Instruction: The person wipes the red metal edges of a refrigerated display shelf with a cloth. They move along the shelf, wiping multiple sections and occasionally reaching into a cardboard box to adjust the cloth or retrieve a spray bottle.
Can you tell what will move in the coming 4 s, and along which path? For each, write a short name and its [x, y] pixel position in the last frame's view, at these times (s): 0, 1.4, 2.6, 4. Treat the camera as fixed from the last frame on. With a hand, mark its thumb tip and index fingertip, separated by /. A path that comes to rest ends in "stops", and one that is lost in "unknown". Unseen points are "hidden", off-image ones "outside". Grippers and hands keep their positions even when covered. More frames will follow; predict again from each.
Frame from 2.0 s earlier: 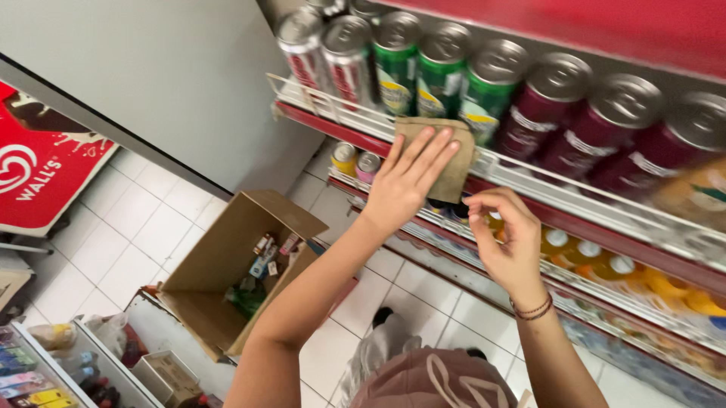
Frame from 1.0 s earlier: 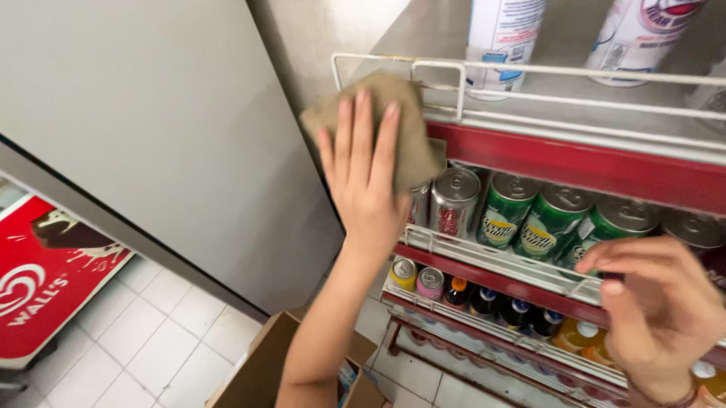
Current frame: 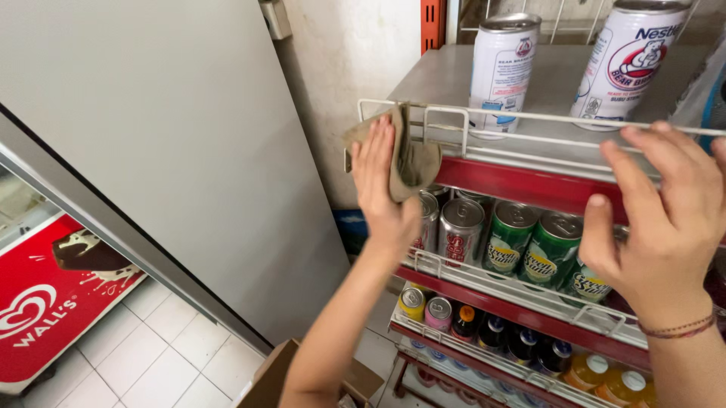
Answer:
tan folded cloth: [397, 153] outside hidden [374, 177]
left hand: [403, 175]/[394, 128] outside unknown
right hand: [607, 197]/[614, 157] outside unknown

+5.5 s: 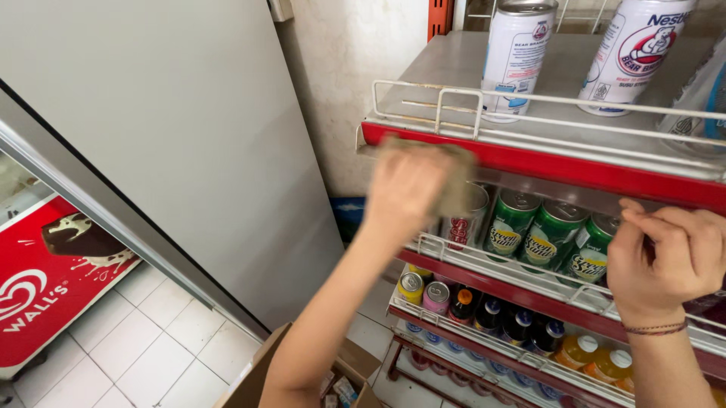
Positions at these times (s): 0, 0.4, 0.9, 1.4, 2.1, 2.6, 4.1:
tan folded cloth: [437, 176] [541, 204] outside outside hidden outside [563, 177]
left hand: [444, 195]/[454, 156] [542, 241]/[571, 179] outside outside unknown
right hand: [639, 223]/[634, 230] [627, 208]/[636, 209] outside unknown

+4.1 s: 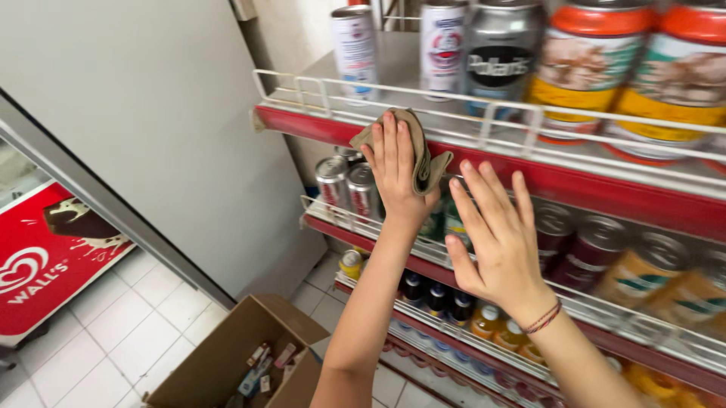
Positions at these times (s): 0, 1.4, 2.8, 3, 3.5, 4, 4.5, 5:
tan folded cloth: [406, 151] outside outside outside outside hidden hidden outside
left hand: [435, 160]/[399, 123] outside outside outside unknown

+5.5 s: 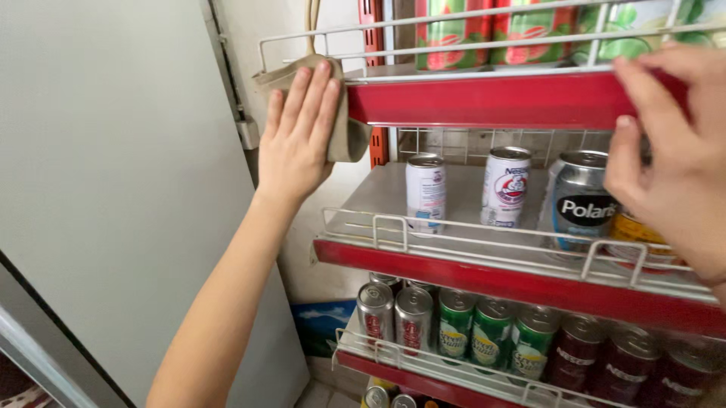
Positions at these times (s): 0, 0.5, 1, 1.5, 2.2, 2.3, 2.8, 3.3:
tan folded cloth: [318, 108] [548, 104] [411, 118] [487, 124] [390, 112] [465, 121] outside outside
left hand: [321, 124]/[335, 67] [548, 141]/[594, 55] [431, 133]/[430, 72] [497, 152]/[508, 79] [426, 136]/[416, 79] [486, 145]/[483, 73] outside unknown
right hand: [638, 118]/[625, 73] [633, 113]/[630, 106] [644, 118]/[630, 131] [635, 123]/[633, 127] [623, 111]/[640, 83] [642, 114]/[661, 72] outside outside

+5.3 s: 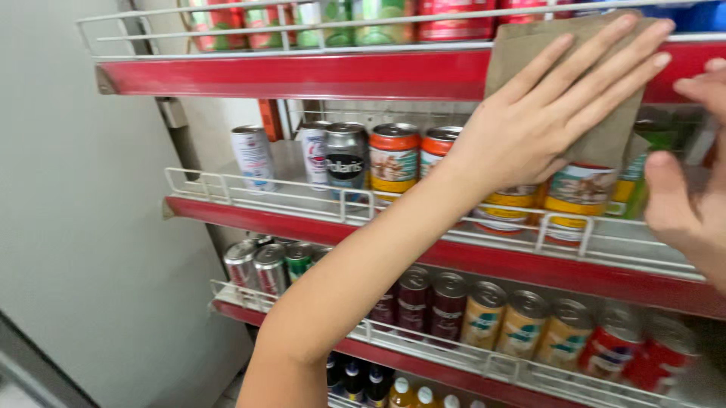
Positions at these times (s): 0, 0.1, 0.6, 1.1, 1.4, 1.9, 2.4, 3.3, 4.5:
tan folded cloth: [567, 91] [488, 77] [181, 77] [253, 94] [123, 92] [113, 127] [219, 374] [399, 392] outside
left hand: [558, 119]/[651, 57] [495, 129]/[558, 47] [233, 100]/[183, 30] [285, 124]/[276, 74] [183, 110]/[132, 60] [97, 133]/[122, 119] [199, 360]/[218, 345] [394, 391]/[411, 374] outside
right hand: [624, 154]/[641, 92] [552, 151]/[564, 90] [295, 143]/[280, 93] [273, 131]/[275, 79] [267, 134]/[272, 75] [284, 219]/[289, 188] [309, 371]/[317, 346] outside/[434, 399] outside

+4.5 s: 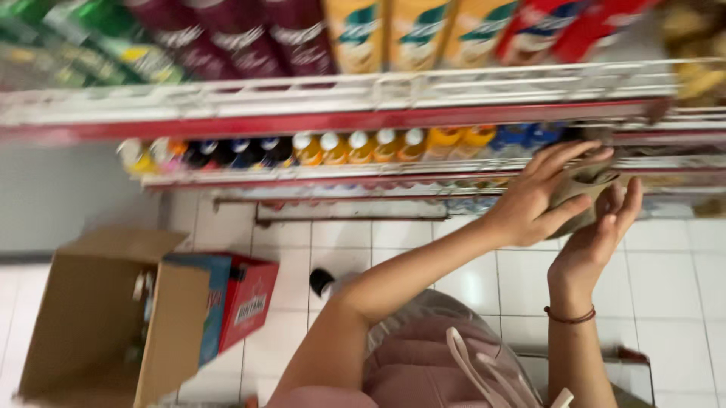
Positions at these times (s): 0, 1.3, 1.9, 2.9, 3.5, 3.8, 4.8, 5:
tan folded cloth: [581, 190] [132, 290] [150, 300] [150, 300] hidden hidden hidden hidden
green checked cloth: hidden [69, 368] [141, 326] [42, 358] outside outside outside outside
left hand: [587, 203]/[595, 156] [122, 341]/[126, 340] [171, 313]/[174, 316] [91, 336]/[86, 331] outside outside outside outside
right hand: [605, 217]/[625, 185] [111, 308]/[113, 285] [148, 291]/[142, 280] [140, 297]/[136, 294] [41, 351]/[8, 341] outside outside outside

